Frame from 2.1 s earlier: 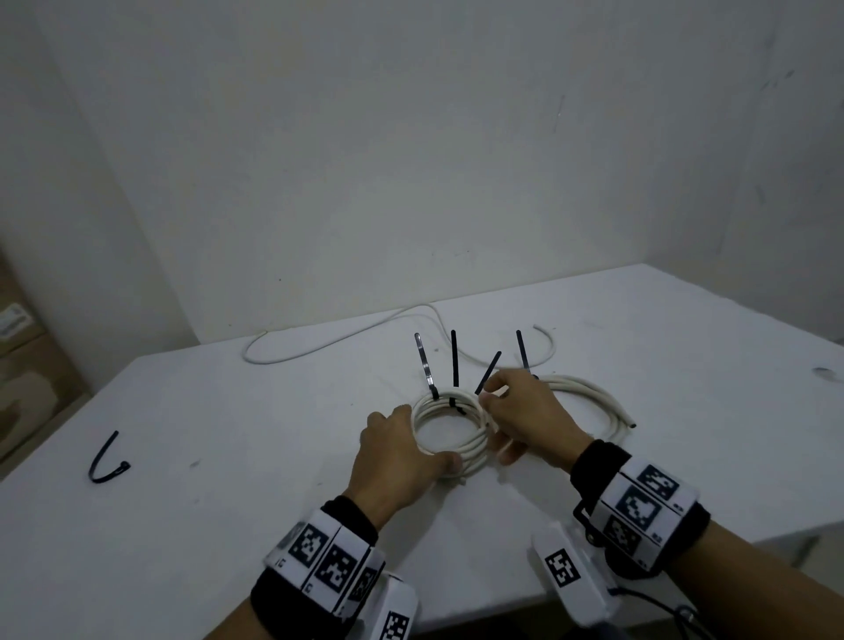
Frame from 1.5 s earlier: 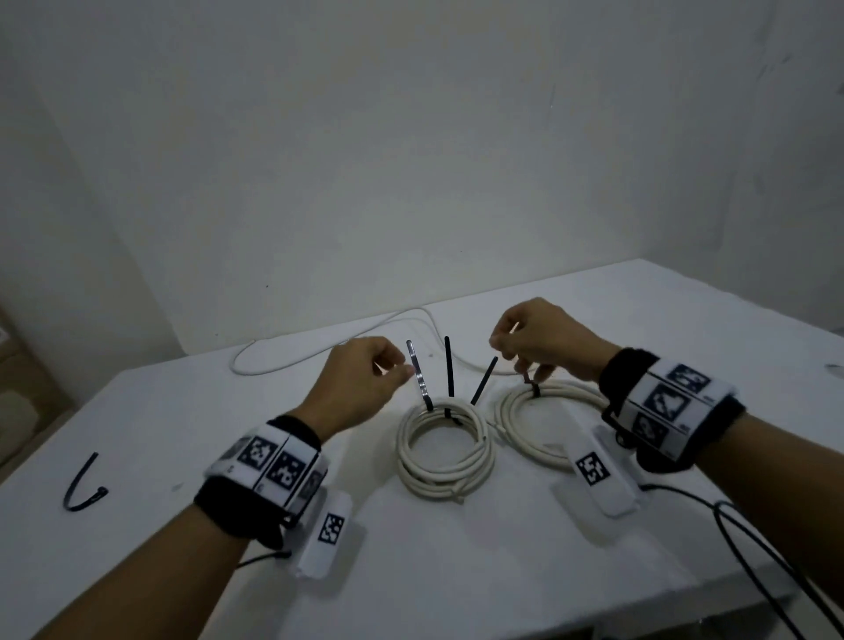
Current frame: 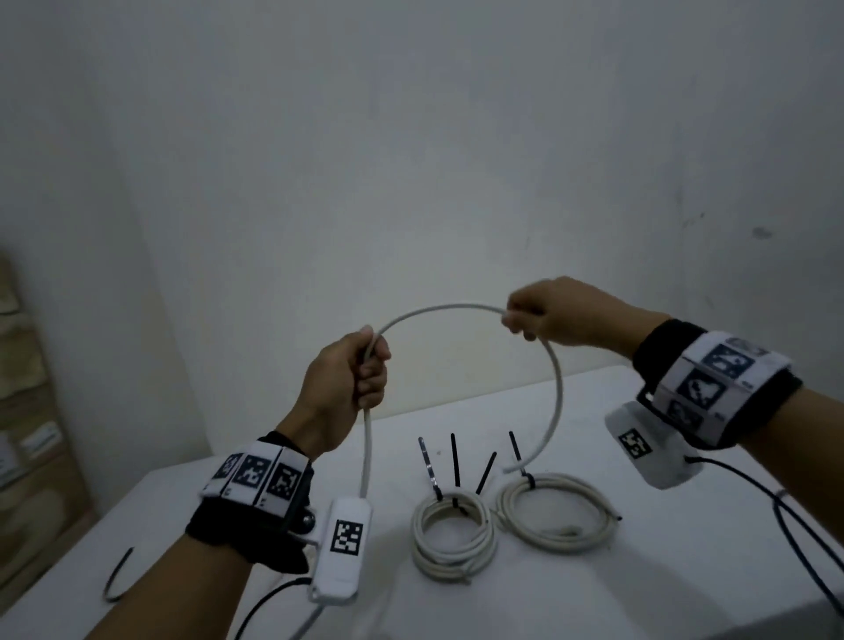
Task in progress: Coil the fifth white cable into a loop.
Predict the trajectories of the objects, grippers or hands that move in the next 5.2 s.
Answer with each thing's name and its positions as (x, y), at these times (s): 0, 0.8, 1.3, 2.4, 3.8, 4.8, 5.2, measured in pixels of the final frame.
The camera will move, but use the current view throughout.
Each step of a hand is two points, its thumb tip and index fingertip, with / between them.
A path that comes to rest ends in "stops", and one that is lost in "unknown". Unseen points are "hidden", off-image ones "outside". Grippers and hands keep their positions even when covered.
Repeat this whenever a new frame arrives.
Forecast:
short white cable: (442, 343) (420, 443) (421, 448) (381, 427) (416, 501) (433, 515) (435, 517)
left hand: (371, 324)/(382, 354) (368, 371)/(390, 400) (382, 405)/(398, 410) (308, 385)/(305, 396) (368, 442)/(368, 455) (398, 452)/(393, 443) (401, 448)/(408, 461)
right hand: (500, 313)/(514, 329) (474, 451)/(471, 459) (455, 467)/(450, 473) (469, 416)/(447, 426) (440, 424)/(422, 432) (438, 430)/(427, 450) (436, 440)/(428, 462)

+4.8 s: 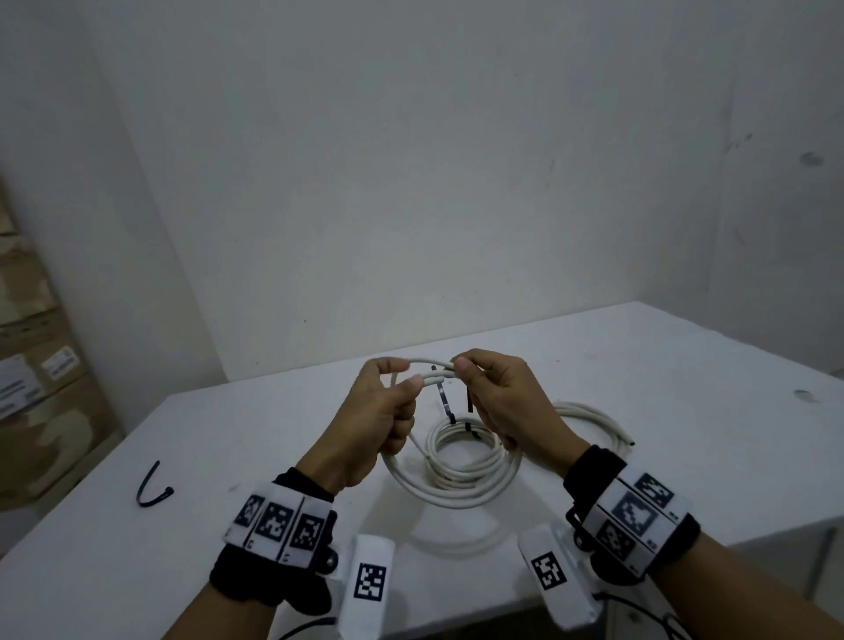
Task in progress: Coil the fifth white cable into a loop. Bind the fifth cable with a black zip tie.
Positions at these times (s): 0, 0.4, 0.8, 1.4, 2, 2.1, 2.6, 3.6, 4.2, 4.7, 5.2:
short white cable: (452, 435) (454, 438) (446, 442) (448, 439) (374, 361) (372, 358) (399, 377) (401, 475) (283, 487) (98, 530) (103, 519)
black zip tie: (150, 490) (150, 490) (150, 490) (150, 490) (150, 490) (150, 490) (150, 490) (150, 490) (150, 490) (150, 490) (263, 429)
left hand: (417, 375)/(411, 367) (420, 372)/(427, 385) (428, 370)/(428, 387) (429, 369)/(426, 397) (305, 329)/(322, 355) (301, 333)/(319, 358) (334, 350)/(352, 374) (390, 385)/(396, 417) (246, 425)/(240, 449) (67, 470)/(30, 489) (64, 462)/(22, 484)
right hand: (459, 355)/(447, 373) (456, 364)/(448, 385) (433, 380)/(443, 382) (431, 372)/(440, 384) (450, 397)/(460, 407) (436, 416)/(439, 428) (432, 402)/(423, 400) (395, 393)/(401, 410) (318, 419)/(320, 446) (167, 469)/(167, 462) (200, 500)/(210, 502)

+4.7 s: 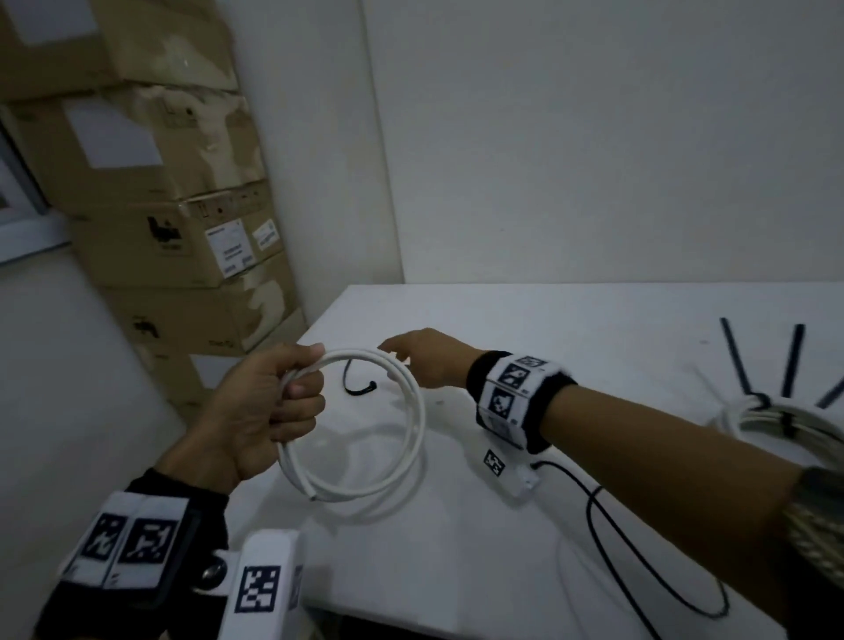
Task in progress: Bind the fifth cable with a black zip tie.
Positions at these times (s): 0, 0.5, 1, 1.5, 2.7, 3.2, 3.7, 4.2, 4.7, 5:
short white cable: (352, 424) (360, 415) (573, 403) (817, 393) (801, 470) outside outside outside outside outside
black zip tie: (353, 381) (498, 353) (770, 299) outside (818, 401) (834, 401) outside outside outside outside
left hand: (323, 349)/(296, 363) (324, 341)/(290, 355) (546, 315)/(526, 334) (779, 296)/(779, 312) (805, 387)/(835, 402) outside outside outside outside outside
right hand: (389, 367)/(383, 358) (413, 407)/(424, 413) (819, 332)/(841, 356) outside outside outside outside outside outside outside

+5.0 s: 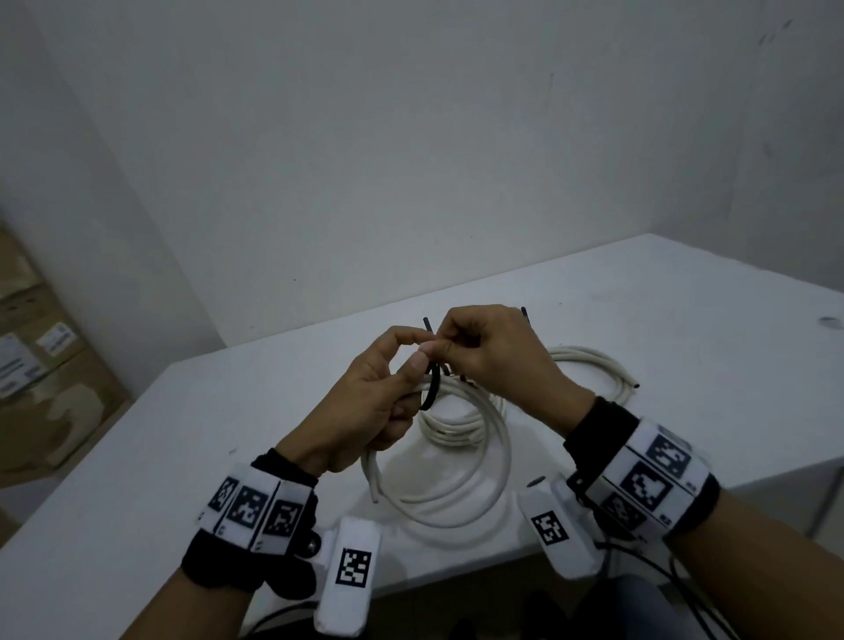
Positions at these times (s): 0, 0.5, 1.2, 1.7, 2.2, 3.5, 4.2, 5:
short white cable: (438, 453) (450, 461) (460, 480) (441, 456) (435, 441) (433, 389) (443, 394) (582, 365)
black zip tie: (433, 380) (442, 374) (448, 354) (437, 343) (424, 319) (433, 288) (462, 295) (571, 298)
left hand: (425, 350)/(437, 348) (441, 354)/(464, 344) (451, 379)/(458, 402) (443, 370)/(460, 393) (430, 356)/(445, 384) (373, 389)/(408, 389) (377, 384)/(407, 379) (545, 363)/(538, 361)
right hand: (417, 342)/(440, 352) (414, 328)/(445, 339) (413, 287)/(443, 296) (407, 272)/(430, 295) (410, 317)/(428, 332) (473, 342)/(461, 358) (488, 369)/(483, 369) (620, 343)/(619, 351)

